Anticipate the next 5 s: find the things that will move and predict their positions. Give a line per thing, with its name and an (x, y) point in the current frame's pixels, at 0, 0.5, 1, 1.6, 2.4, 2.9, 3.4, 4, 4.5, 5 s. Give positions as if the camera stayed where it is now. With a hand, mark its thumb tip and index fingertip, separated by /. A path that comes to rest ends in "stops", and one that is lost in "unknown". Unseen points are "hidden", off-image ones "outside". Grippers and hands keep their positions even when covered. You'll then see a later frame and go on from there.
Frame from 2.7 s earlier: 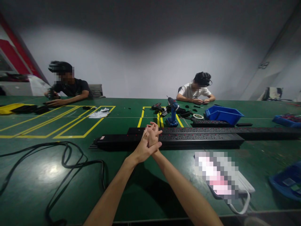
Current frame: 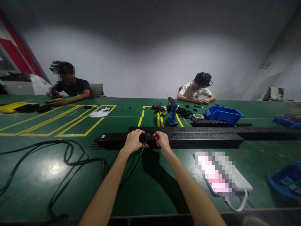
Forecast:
left hand: (149, 145)/(145, 134) (148, 146)/(146, 134) (146, 144)/(145, 134) (145, 141)/(145, 133) (143, 139)/(145, 133) stops
right hand: (157, 132)/(155, 136) (154, 134)/(152, 138) (151, 135)/(149, 143) (148, 135)/(147, 144) (145, 134)/(145, 141) (144, 137)/(145, 144) stops

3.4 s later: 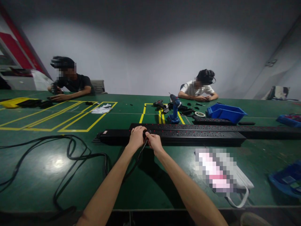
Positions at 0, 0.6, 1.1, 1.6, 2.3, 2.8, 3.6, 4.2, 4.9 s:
black power plug with cord: (145, 134) (145, 134) (145, 134) (145, 134) (145, 134) (145, 134) (152, 134) (152, 146) (153, 146)
left hand: (144, 136)/(147, 130) (145, 135)/(147, 130) (144, 135)/(147, 130) (144, 136)/(147, 130) (144, 135)/(147, 130) (144, 136)/(147, 130) (148, 139)/(147, 132) (145, 140)/(143, 127) (142, 139)/(131, 123)
right hand: (146, 132)/(147, 139) (147, 131)/(147, 139) (146, 132)/(147, 139) (146, 133)/(147, 141) (146, 133)/(147, 141) (147, 133)/(147, 140) (151, 134)/(154, 141) (154, 149)/(160, 154) (181, 128)/(181, 127)

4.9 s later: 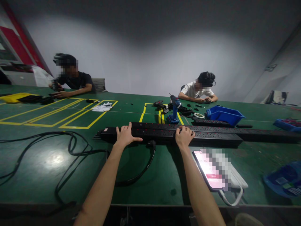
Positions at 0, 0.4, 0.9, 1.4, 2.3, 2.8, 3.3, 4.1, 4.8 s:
long black power strip: (171, 136) (169, 135) (166, 136) (162, 137) stops
left hand: (141, 137)/(131, 122) (141, 137)/(131, 122) (139, 137)/(130, 124) (133, 136)/(126, 128) (135, 136)/(129, 127) (136, 136)/(129, 127) (136, 136)/(129, 127) (136, 136)/(130, 126) (152, 146)/(161, 141)
right hand: (180, 128)/(180, 128) (179, 130)/(179, 129) (177, 130)/(177, 129) (171, 131)/(170, 129) (169, 131)/(167, 129) stops

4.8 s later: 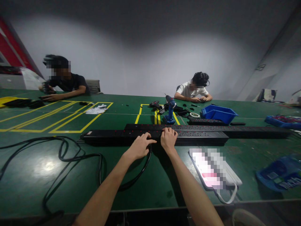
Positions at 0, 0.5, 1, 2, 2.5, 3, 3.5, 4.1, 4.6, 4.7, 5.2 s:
black power plug with cord: (150, 147) (150, 149) (143, 133) (139, 130) (140, 131) (138, 132) (139, 133) stops
left hand: (147, 147)/(157, 142) (149, 148)/(156, 147) (145, 135)/(148, 130) (139, 131)/(139, 127) (139, 131)/(138, 128) (142, 133)/(142, 126) (142, 133)/(144, 127) (142, 134)/(144, 128) (142, 134)/(144, 127) (142, 134)/(145, 128) (144, 134)/(144, 129)

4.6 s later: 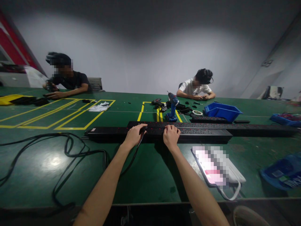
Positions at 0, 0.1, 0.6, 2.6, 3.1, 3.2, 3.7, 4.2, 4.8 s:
left hand: (145, 131)/(147, 125) (145, 131)/(148, 125) (147, 132)/(147, 126) (151, 117)/(148, 116) (154, 121)/(151, 119) (154, 122)/(151, 119) (148, 118)/(146, 116) (140, 131)/(142, 122) (141, 131)/(144, 128)
right hand: (167, 128)/(166, 127) (167, 128)/(166, 127) (167, 128)/(165, 127) (141, 122)/(143, 119) unknown

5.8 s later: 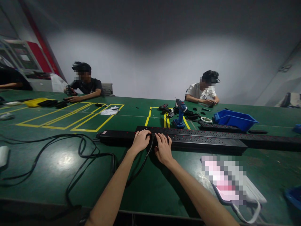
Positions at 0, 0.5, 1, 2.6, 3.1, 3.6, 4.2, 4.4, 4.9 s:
right hand: (158, 147)/(156, 134) (158, 143)/(155, 135) (157, 142)/(155, 135) (152, 134)/(153, 141) (151, 136)/(151, 143) unknown

